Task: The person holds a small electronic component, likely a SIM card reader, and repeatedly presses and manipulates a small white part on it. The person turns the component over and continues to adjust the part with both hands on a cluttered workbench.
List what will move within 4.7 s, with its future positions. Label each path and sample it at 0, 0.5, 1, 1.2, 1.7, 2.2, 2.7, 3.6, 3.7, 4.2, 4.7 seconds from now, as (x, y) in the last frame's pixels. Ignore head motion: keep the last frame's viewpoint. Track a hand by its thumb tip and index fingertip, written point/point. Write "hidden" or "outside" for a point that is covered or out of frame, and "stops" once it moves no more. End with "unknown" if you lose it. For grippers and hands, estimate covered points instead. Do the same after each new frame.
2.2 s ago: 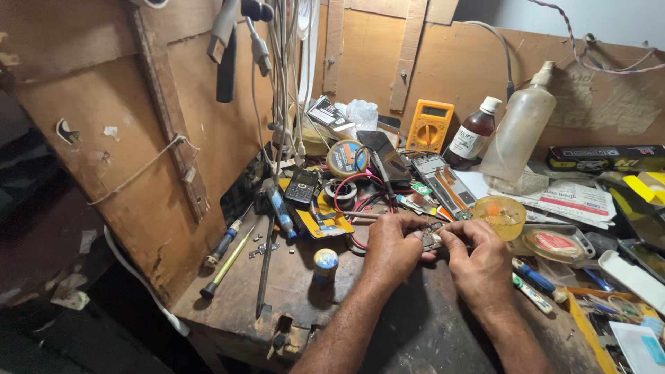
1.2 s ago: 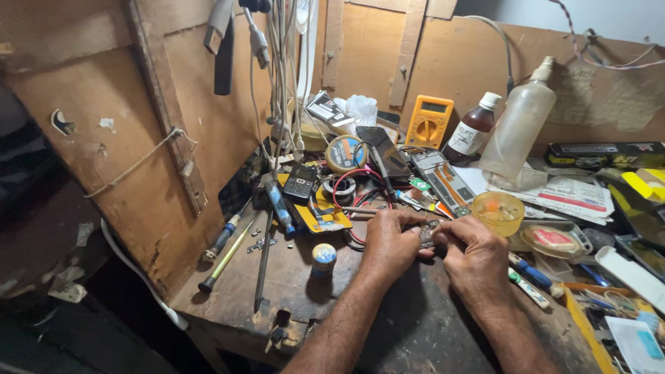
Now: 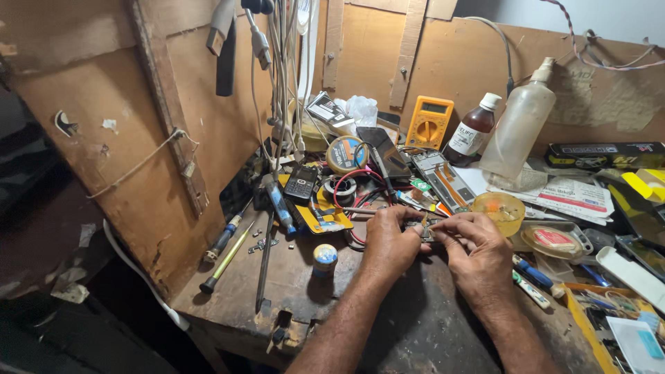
small phone circuit board with SIM slot: (424, 231) (426, 232) (430, 234) (433, 233) (435, 235) (437, 231) (433, 230) (434, 232) (435, 232) (430, 231) (430, 231)
right hand: (438, 233)/(436, 223) (440, 235)/(437, 225) (442, 232)/(442, 226) (450, 225)/(454, 221) unknown

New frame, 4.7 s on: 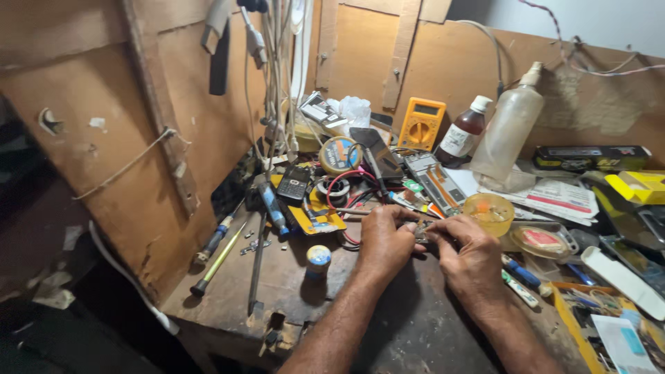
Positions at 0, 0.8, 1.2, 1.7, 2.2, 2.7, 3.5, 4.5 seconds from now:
right hand: (434, 234)/(432, 228) (425, 232)/(429, 229) (422, 231)/(427, 229) (425, 231)/(428, 235) (428, 230)/(434, 235) (440, 226)/(445, 228) (429, 236)/(434, 232) (458, 227)/(462, 227)

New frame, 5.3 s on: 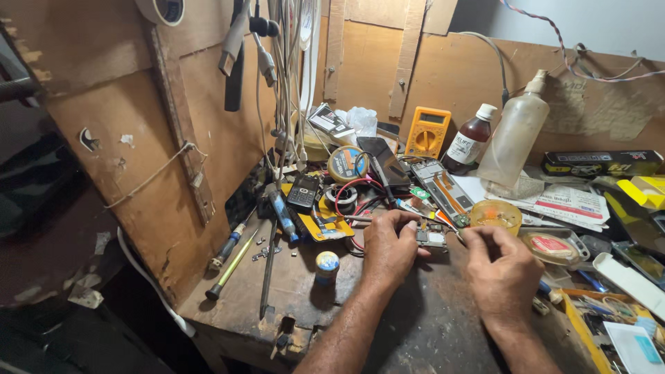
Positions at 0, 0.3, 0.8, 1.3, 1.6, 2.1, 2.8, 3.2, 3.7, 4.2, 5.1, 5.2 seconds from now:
metal tweezers: hidden (486, 266) (490, 265) (472, 251) (460, 257) stops
left hand: (413, 223)/(417, 220) (418, 227)/(418, 219) (427, 238)/(424, 225) (426, 249)/(423, 224) (425, 248)/(420, 225) stops
right hand: (469, 234)/(473, 232) (493, 245)/(500, 245) (486, 270)/(503, 274) (468, 248)/(471, 243) (459, 246)/(465, 243) (457, 248)/(464, 245) (457, 252)/(465, 256) (456, 253)/(465, 256) (454, 254)/(462, 253) (450, 254)/(459, 252) (453, 252)/(462, 252) (455, 252)/(463, 251)

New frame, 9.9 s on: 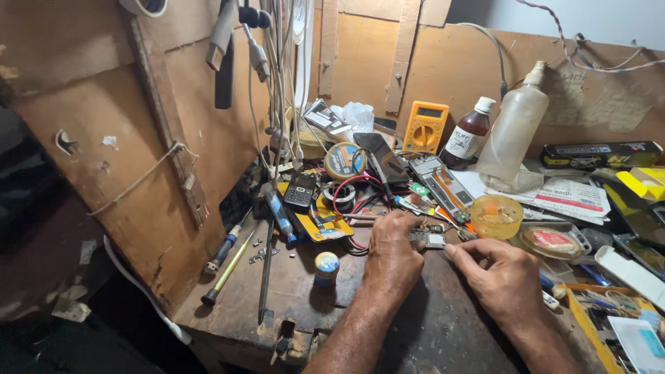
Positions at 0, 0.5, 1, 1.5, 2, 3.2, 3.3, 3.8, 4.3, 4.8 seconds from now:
metal tweezers: (453, 250) (483, 252) hidden hidden hidden hidden hidden hidden hidden hidden
left hand: (418, 243)/(421, 221) (425, 234)/(425, 222) (426, 227)/(428, 219) (430, 230)/(431, 222) (428, 230)/(431, 223) (431, 230)/(433, 223) (430, 230)/(433, 222) (433, 229)/(433, 215) (429, 230)/(424, 214) (423, 226)/(425, 220)
right hand: (453, 250)/(461, 245) (472, 248)/(482, 242) (445, 236)/(442, 220) (443, 237)/(444, 225) (447, 237)/(446, 224) (452, 235)/(449, 222) (455, 235)/(451, 223) (456, 240)/(455, 221) (453, 239)/(453, 219) (465, 256)/(478, 253)

